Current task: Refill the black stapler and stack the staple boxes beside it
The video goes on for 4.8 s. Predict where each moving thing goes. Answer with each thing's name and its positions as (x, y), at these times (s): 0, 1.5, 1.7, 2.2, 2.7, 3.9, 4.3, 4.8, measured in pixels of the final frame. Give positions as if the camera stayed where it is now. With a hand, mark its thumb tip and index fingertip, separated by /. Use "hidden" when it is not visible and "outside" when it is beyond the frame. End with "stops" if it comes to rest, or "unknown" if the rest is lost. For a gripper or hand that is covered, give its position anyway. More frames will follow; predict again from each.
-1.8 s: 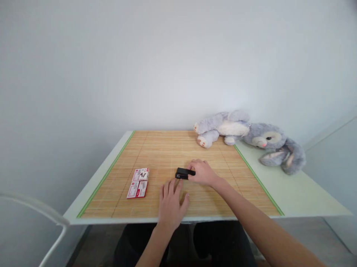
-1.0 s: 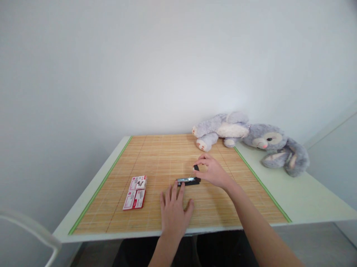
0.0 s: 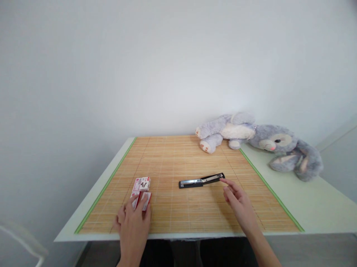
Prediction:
red and white staple box: (144, 200) (198, 199) (197, 200) (188, 202) (196, 200) stops
left hand: (146, 205)/(146, 196) (185, 208)/(186, 198) (185, 209)/(186, 198) (185, 208)/(187, 198) (187, 209)/(186, 198) (180, 192)/(179, 185) (185, 193)/(184, 186) (187, 197)/(187, 189)
right hand: (225, 187)/(221, 180) (211, 203)/(207, 195) (203, 200)/(200, 196) (192, 199)/(193, 201) (205, 199)/(206, 200) (198, 203)/(195, 196) (193, 193)/(192, 190) (192, 190)/(190, 190)

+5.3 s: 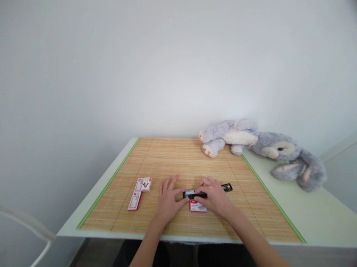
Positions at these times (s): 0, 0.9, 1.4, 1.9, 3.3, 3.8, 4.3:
black stapler: (202, 194) (203, 192) (196, 193) (193, 192) (202, 195) (199, 197) (199, 197)
red and white staple box: (198, 207) (198, 207) (198, 207) (198, 207) (188, 203) stops
left hand: (188, 200)/(187, 191) (188, 199)/(188, 191) (189, 200)/(188, 191) (189, 199)/(188, 192) (193, 216)/(190, 194) (196, 216)/(192, 196) (169, 195)/(163, 181)
right hand: (197, 199)/(197, 196) (224, 189)/(221, 182) (199, 190)/(198, 184) (191, 196)/(190, 191) (209, 212)/(210, 204) (202, 213)/(205, 209) (203, 215)/(206, 206)

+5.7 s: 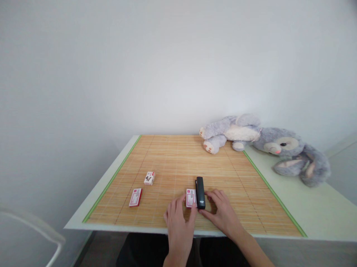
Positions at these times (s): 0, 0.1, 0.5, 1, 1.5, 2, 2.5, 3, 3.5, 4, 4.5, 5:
red and white staple box: (136, 197) (136, 197) (136, 197) (136, 197) (150, 194) (192, 196) stops
small white staple box with picture: (150, 178) (150, 178) (150, 178) (150, 178) (150, 178) (150, 178) (150, 178) (150, 177) (179, 179) (191, 181) stops
left hand: (192, 205)/(186, 195) (189, 204)/(187, 194) (192, 203)/(191, 197) (168, 201)/(162, 191) (155, 199)/(149, 194) (193, 202)/(187, 191) (193, 205)/(191, 194) (150, 181)/(146, 177) (176, 178)/(176, 180) (189, 180)/(190, 184) (190, 191)/(187, 182) (194, 194)/(186, 183)
right hand: (203, 209)/(204, 196) (203, 209)/(204, 197) (203, 209)/(207, 205) (203, 208)/(207, 205) (203, 208)/(207, 205) (203, 208)/(207, 204) (204, 208)/(207, 204) (203, 209)/(207, 204) (202, 208)/(202, 196) (201, 209)/(202, 198) (198, 210)/(200, 195) (200, 209)/(202, 205)

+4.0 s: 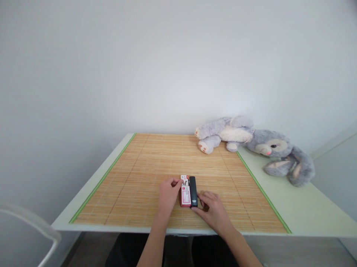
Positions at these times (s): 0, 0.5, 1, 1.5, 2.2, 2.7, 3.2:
black stapler: (193, 191) (193, 192) (193, 193) (218, 190) (238, 191) stops
red and white staple box: (186, 196) (186, 196) (186, 194) (212, 193) (232, 196) stops
small white staple box with picture: (185, 180) (184, 181) (185, 183) (207, 181) (225, 182) stops
left hand: (183, 180)/(184, 184) (184, 190)/(181, 182) (188, 193)/(180, 183) (217, 197)/(202, 183) (224, 200)/(223, 182) unknown
right hand: (194, 208)/(196, 198) (191, 209)/(194, 195) (193, 209)/(195, 205) (219, 206)/(226, 208) (238, 207)/(239, 202) (238, 207)/(241, 205) (236, 213)/(234, 200)

